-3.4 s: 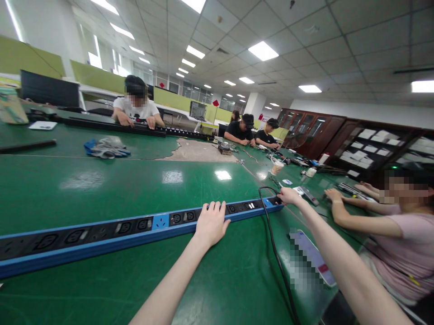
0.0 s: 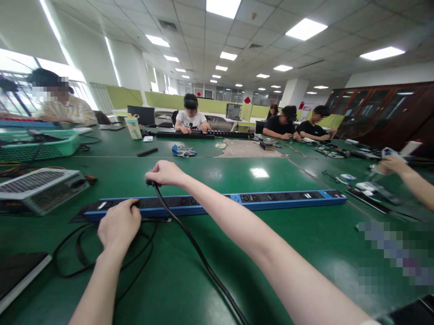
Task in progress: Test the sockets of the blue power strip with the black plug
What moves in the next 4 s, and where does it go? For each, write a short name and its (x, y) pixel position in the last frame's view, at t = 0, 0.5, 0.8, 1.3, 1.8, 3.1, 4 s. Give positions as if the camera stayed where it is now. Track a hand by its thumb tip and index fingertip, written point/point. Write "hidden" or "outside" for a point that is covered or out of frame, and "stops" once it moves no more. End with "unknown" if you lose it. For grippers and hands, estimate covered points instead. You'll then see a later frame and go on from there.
black plug with cord: (152, 181) (147, 197) (144, 198) (143, 198) (144, 199) (140, 203) (140, 204)
right hand: (146, 177)/(155, 183) (141, 195)/(148, 194) (138, 195)/(146, 195) (137, 193)/(145, 195) (138, 195)/(149, 193) (131, 205)/(144, 199) (131, 201)/(144, 196)

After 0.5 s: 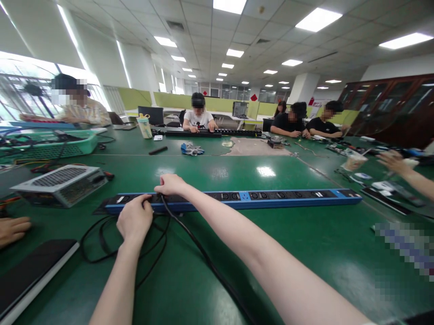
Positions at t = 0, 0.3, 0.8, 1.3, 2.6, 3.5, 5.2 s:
black plug with cord: (161, 192) (158, 193) (157, 193) (157, 194) (154, 198) (154, 199) (140, 172)
right hand: (155, 190)/(161, 189) (153, 190)/(159, 190) (151, 188)/(158, 191) (152, 190)/(162, 188) (147, 199)/(158, 194) (146, 196)/(157, 191) (129, 169)/(145, 170)

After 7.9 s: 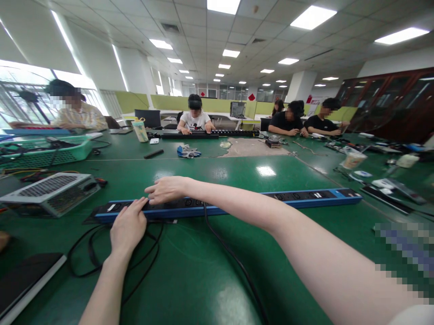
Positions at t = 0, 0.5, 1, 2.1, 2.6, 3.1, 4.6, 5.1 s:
black plug with cord: (158, 198) (159, 200) (159, 199) (160, 199) (162, 201) (161, 198) (173, 200) (174, 201)
left hand: (142, 210)/(148, 199) (143, 211)/(149, 197) (142, 211)/(149, 198) (143, 210)/(149, 199) (156, 208)/(159, 199) stops
right hand: (154, 201)/(156, 203) (156, 203)/(157, 206) (157, 199)/(156, 203) (158, 202)/(158, 205) (157, 204)/(158, 206) (157, 202)/(159, 203) (172, 201)/(172, 205) (170, 203)/(173, 204)

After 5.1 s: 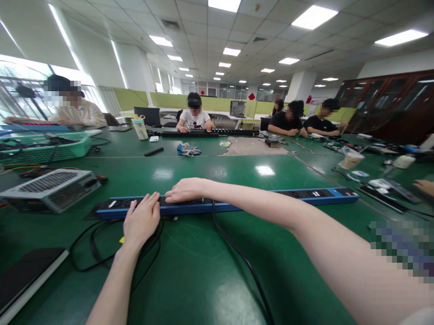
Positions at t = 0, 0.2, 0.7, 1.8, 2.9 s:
black plug with cord: (176, 198) (175, 197) (176, 197) (213, 180) (211, 197)
right hand: (171, 200)/(174, 201) (172, 200)/(172, 200) (174, 199)/(174, 200) (214, 180)/(211, 175) (207, 194)/(208, 192)

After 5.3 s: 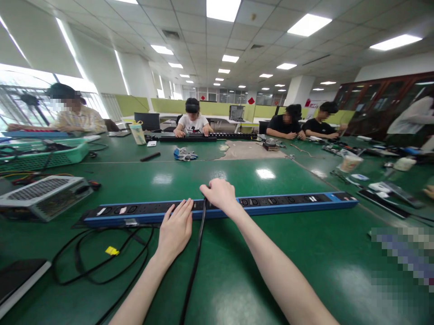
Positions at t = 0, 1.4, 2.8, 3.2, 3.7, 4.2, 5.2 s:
black plug with cord: (208, 195) (240, 201) (239, 203) (239, 201) hidden hidden (268, 178)
left hand: (191, 216)/(197, 201) (227, 207)/(230, 197) stops
right hand: (205, 187)/(211, 194) (236, 195)/(240, 198) (234, 199)/(238, 200) (233, 200)/(239, 202) unknown

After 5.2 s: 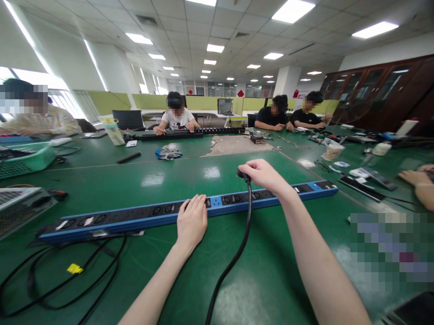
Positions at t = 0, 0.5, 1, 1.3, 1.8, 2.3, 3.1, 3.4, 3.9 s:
black plug with cord: (243, 174) (255, 192) (251, 194) (252, 194) (251, 198) stops
right hand: (240, 167)/(244, 178) (250, 187)/(259, 194) (246, 189)/(251, 192) (247, 191)/(252, 192) (246, 193)/(251, 194) stops

